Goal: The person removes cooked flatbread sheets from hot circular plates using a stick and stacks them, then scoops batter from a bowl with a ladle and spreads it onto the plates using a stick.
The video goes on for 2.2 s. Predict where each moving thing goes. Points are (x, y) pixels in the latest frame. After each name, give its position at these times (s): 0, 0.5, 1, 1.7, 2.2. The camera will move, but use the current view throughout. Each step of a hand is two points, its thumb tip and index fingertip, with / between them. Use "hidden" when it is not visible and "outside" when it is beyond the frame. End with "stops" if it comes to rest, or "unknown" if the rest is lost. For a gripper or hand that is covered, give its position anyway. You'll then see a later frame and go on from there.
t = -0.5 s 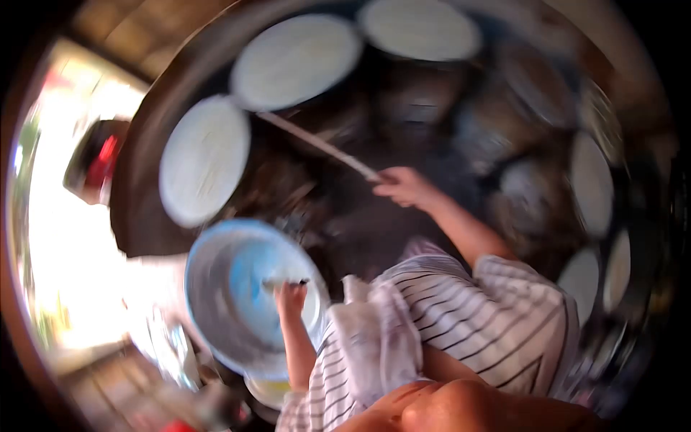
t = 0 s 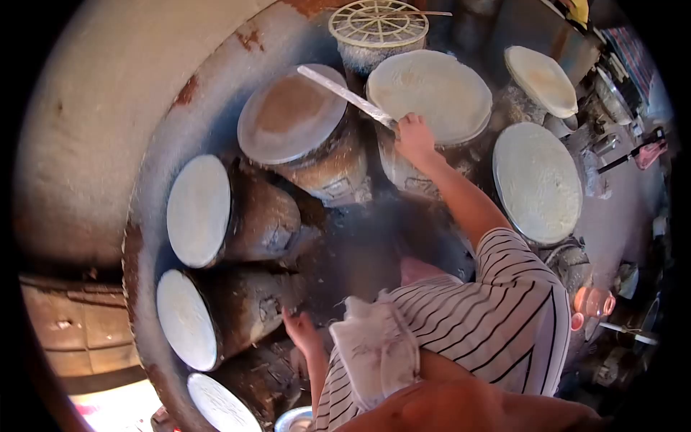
long flat stick: (352, 98) (374, 67) outside (591, 103) (607, 181)
cooked round flatbread sheet: (430, 95) (437, 84) (484, 32) (551, 76) (556, 83)
left hand: (303, 314)/(285, 307) (327, 185)/(322, 177) (490, 94)/(485, 115) (519, 76)/(511, 69) (537, 138)/(537, 124)
right hand: (399, 139)/(401, 125) (419, 85)/(419, 84) (508, 4)/(505, 2) (576, 109)/(578, 113) (591, 205)/(593, 208)

